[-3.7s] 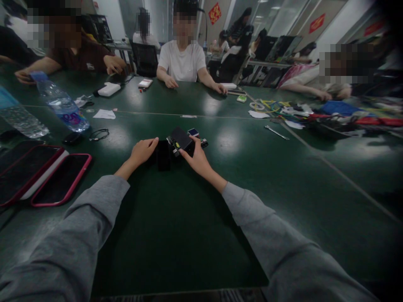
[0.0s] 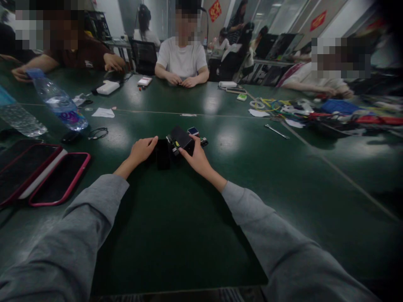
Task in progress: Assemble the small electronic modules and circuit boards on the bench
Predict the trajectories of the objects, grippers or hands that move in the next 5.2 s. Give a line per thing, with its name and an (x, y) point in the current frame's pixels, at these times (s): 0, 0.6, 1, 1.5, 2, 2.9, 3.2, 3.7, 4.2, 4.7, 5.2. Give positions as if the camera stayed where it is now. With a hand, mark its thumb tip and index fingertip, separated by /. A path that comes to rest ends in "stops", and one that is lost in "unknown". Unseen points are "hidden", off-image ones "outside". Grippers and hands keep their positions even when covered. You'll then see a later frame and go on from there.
left hand: (158, 138)/(155, 148) (158, 138)/(155, 148) (158, 138)/(155, 148) (158, 138)/(155, 148) (158, 138)/(155, 148) (157, 137)/(154, 148) (149, 138)/(149, 146) (146, 135)/(142, 144) (145, 134)/(141, 143) (144, 134)/(140, 144) (140, 133)/(137, 145)
right hand: (181, 149)/(189, 135) (181, 149)/(189, 135) (181, 150)/(189, 135) (181, 150)/(189, 135) (181, 149)/(189, 134) (181, 151)/(187, 133) (178, 157)/(180, 136) (186, 154)/(191, 134) (183, 161)/(184, 144) (196, 148)/(194, 138) (200, 149)/(200, 145)

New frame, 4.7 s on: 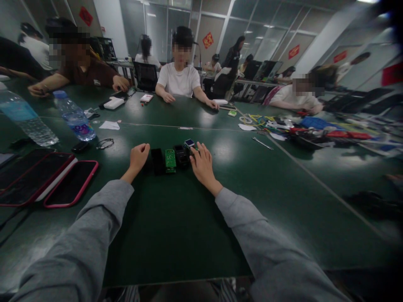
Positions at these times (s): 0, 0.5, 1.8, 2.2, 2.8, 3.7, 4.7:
black box-shaped device casing: (181, 156) (181, 156) (181, 156) (181, 159) (182, 166) (185, 167) (185, 167)
flat black cover: (158, 161) (158, 161) (145, 188) (142, 182) (143, 187) stops
small module with display: (190, 144) (193, 149) (193, 154) (201, 163) (201, 163) (202, 162) hidden
left hand: (148, 145)/(144, 154) (145, 144)/(142, 154) (146, 172)/(153, 157) (143, 167)/(147, 153) (146, 162)/(149, 156) (149, 164)/(153, 158) (148, 164)/(153, 159)
right hand: (193, 157)/(191, 149) (196, 159)/(196, 155) (196, 163)/(197, 155) (181, 177)/(182, 162) (185, 174)/(184, 163) (200, 171)/(202, 161) unknown

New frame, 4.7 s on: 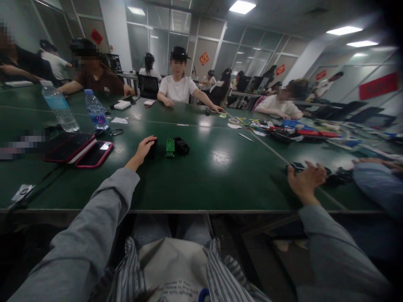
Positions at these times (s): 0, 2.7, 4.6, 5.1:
black box-shaped device casing: (181, 146) (302, 166) hidden (283, 163)

